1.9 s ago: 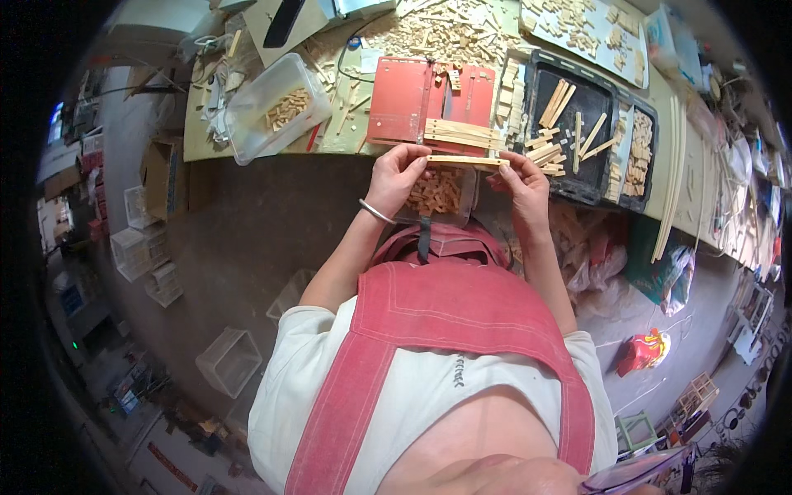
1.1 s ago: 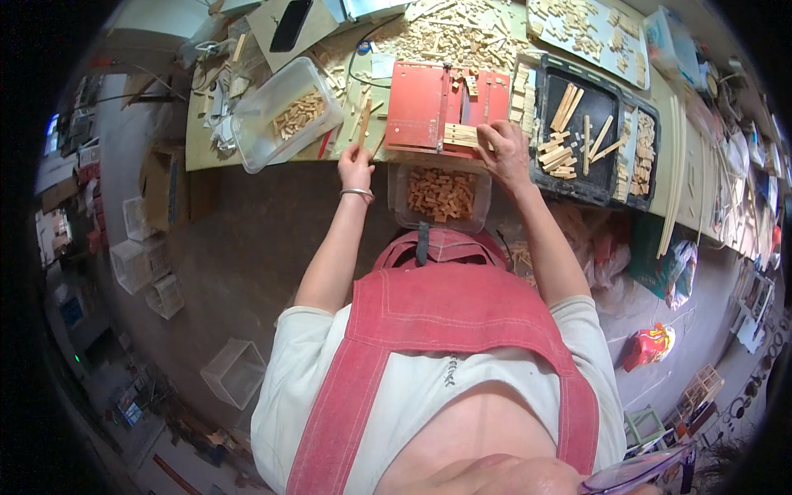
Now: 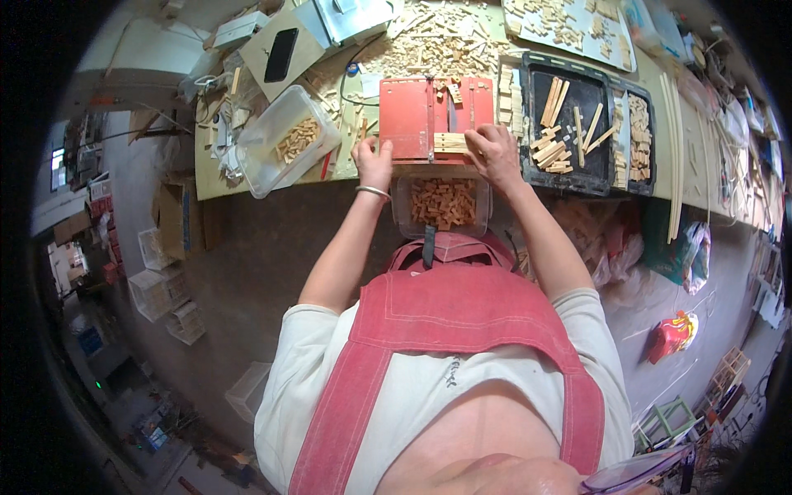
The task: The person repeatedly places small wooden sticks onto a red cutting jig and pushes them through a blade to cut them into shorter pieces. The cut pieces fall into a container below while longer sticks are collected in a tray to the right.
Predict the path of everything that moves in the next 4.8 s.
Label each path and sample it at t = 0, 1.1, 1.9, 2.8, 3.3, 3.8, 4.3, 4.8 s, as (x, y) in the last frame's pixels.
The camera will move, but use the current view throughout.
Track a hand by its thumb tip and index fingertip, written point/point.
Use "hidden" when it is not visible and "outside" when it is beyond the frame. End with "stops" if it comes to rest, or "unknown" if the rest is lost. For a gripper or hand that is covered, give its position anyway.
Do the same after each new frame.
flat bundle of wooden sticks: (465, 144) (463, 144) (463, 139) (461, 126) (462, 114) (476, 143) (475, 144) (471, 147)
left hand: (384, 143)/(371, 139) (442, 154)/(441, 134) (439, 147)/(438, 133) (438, 136)/(438, 122) (438, 121)/(437, 105) (415, 144)/(396, 119) (427, 164)/(415, 144) (429, 161)/(422, 144)
right hand: (467, 151)/(468, 135) (476, 150)/(475, 137) (476, 147)/(475, 133) (475, 134)/(474, 118) (475, 123)/(475, 107) (484, 155)/(482, 133) stops

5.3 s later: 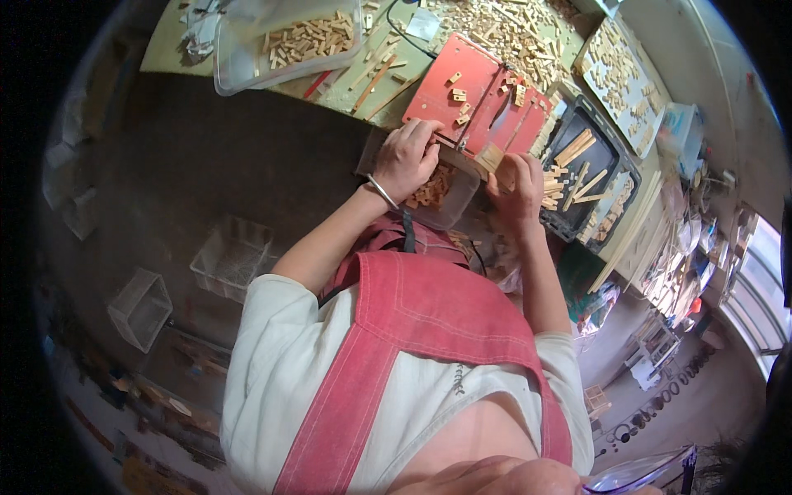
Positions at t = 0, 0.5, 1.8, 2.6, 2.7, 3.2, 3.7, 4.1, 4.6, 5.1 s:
flat bundle of wooden sticks: (496, 160) (477, 143) (492, 119) (490, 144) (489, 145) (472, 142) (476, 142) (483, 131) (488, 121) (491, 109)
left hand: (434, 146)/(439, 127) (459, 142)/(468, 128) (467, 116)/(470, 103) (442, 155)/(457, 138) (439, 165)/(453, 147) (452, 150)/(464, 134) (450, 141)/(458, 123) (459, 128)/(466, 113) (466, 114)/(472, 103) (467, 106)/(481, 87)
right hand: (494, 174)/(507, 156) (479, 153)/(487, 137) (498, 135)/(507, 119) (493, 157)/(504, 140) (491, 158)/(502, 141) (477, 151)/(486, 139) (480, 157)/(494, 140) (488, 145)/(500, 130) (491, 134)/(503, 119) (493, 123)/(506, 110)

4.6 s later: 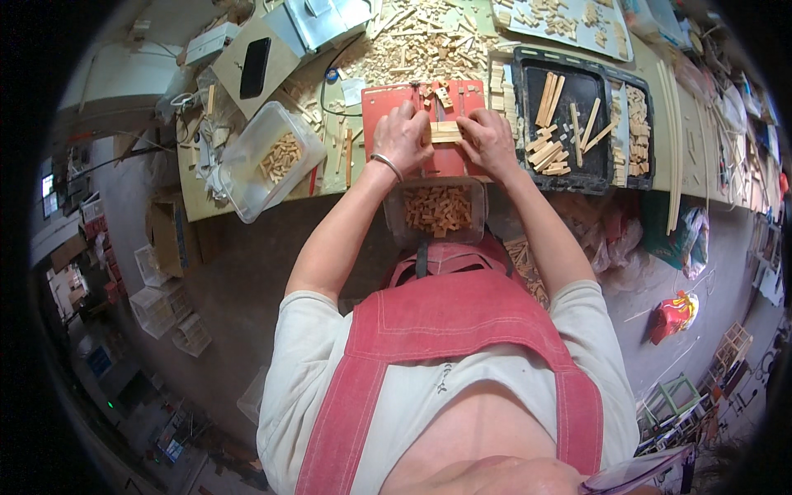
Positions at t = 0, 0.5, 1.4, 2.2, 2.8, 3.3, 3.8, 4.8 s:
flat bundle of wooden sticks: (447, 132) (446, 120) (439, 162) (440, 145) (440, 129) (451, 128) (462, 153) (470, 99)
left hand: (425, 139)/(421, 128) (425, 131)/(423, 108) (430, 169)/(426, 151) (428, 154)/(422, 141) (425, 135)/(420, 125) (423, 139)/(421, 131) (432, 223)/(432, 199) (417, 237)/(413, 222)
right hand: (459, 140)/(458, 122) (457, 129)/(458, 112) (449, 169)/(447, 151) (454, 150)/(453, 135) (452, 136)/(450, 119) (455, 137)/(458, 121) (463, 162)/(468, 144) (559, 148)/(563, 144)

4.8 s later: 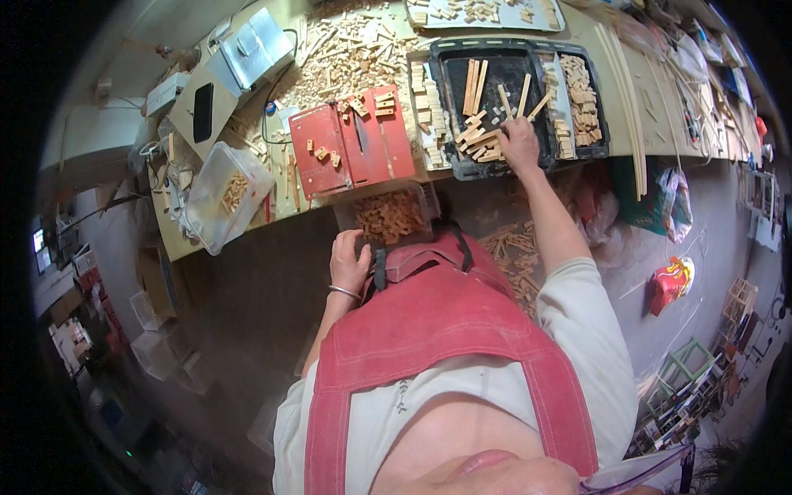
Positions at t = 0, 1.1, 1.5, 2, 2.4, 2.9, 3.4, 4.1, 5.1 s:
small bunch of short wooden sticks: hidden hidden hidden (481, 117) (504, 126) (501, 158) (497, 157) (514, 164) (501, 159)
right hand: (498, 133)/(502, 128) (497, 148)/(498, 144) (480, 139)/(477, 132) (490, 125)/(489, 119) (500, 130)/(502, 130) (502, 159)/(498, 156) (499, 166)/(499, 158) (513, 164)/(511, 163) (502, 161)/(500, 158)

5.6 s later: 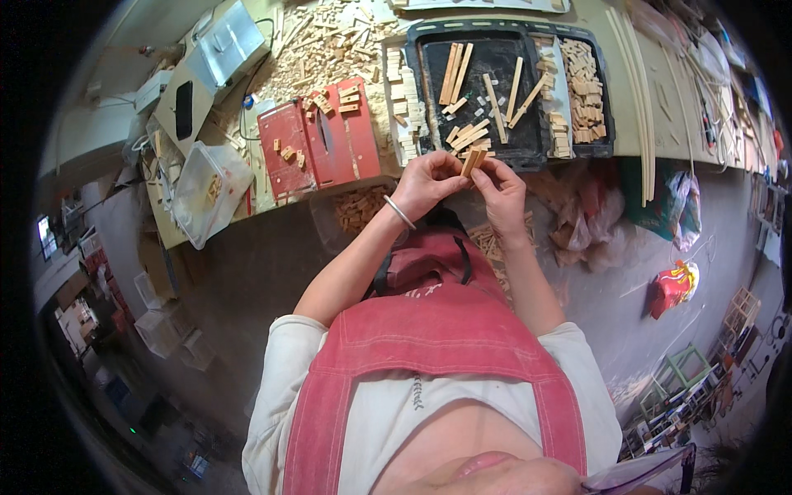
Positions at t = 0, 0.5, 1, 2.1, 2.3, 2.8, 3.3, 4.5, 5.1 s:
small bunch of short wooden sticks: (473, 162) (449, 166) (415, 180) (399, 214) (424, 211) (502, 191) (514, 176) (507, 155) (431, 159)
short wooden stick: hidden hidden hidden hidden hidden hidden hidden (482, 135) (423, 160)
left hand: (465, 180)/(461, 174) (444, 188)/(438, 179) (414, 202)/(409, 194) (390, 229)/(398, 218) (409, 228)/(417, 215) (463, 149)/(458, 141) (474, 133)/(461, 130) (479, 131)/(477, 130) (427, 170)/(419, 159)
right hand: (473, 170)/(469, 160) (454, 174)/(446, 163) (420, 190)/(414, 176) (398, 226)/(398, 216) (422, 220)/(425, 214) (499, 190)/(496, 189) (512, 177)/(508, 175) (506, 155)/(499, 151) (434, 163)/(427, 147)

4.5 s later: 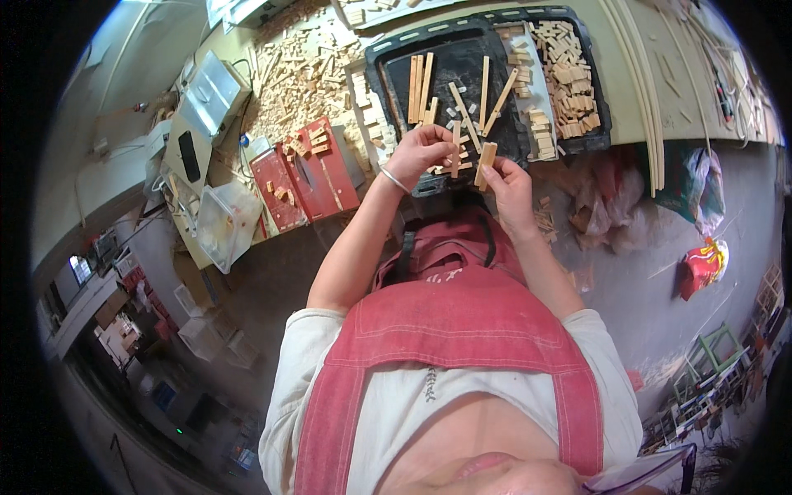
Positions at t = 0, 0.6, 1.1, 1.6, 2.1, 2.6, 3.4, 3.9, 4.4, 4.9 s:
small bunch of short wooden sticks: (485, 165) (402, 185) (339, 204) (340, 193) (344, 193) (343, 192) (342, 189) (341, 186) (338, 190) (337, 191)
short wooden stick: (455, 148) (395, 187) (363, 186) (337, 186) (341, 183) (345, 172) (344, 170) (384, 145) hidden hidden
left hand: (451, 146)/(451, 144) (399, 197)/(391, 186) (352, 209)/(345, 202) (348, 207)/(345, 202) (331, 220)/(328, 215) (332, 211)/(326, 206) (327, 199)/(324, 198) stops
right hand: (483, 165)/(478, 161) (405, 189)/(397, 173) (351, 212)/(332, 201) (350, 192)/(333, 178) (362, 192)/(359, 184) (362, 172)/(362, 169) (362, 168)/(364, 165) (394, 149)/(395, 144) (357, 187)/(355, 184) (359, 190)/(345, 182)

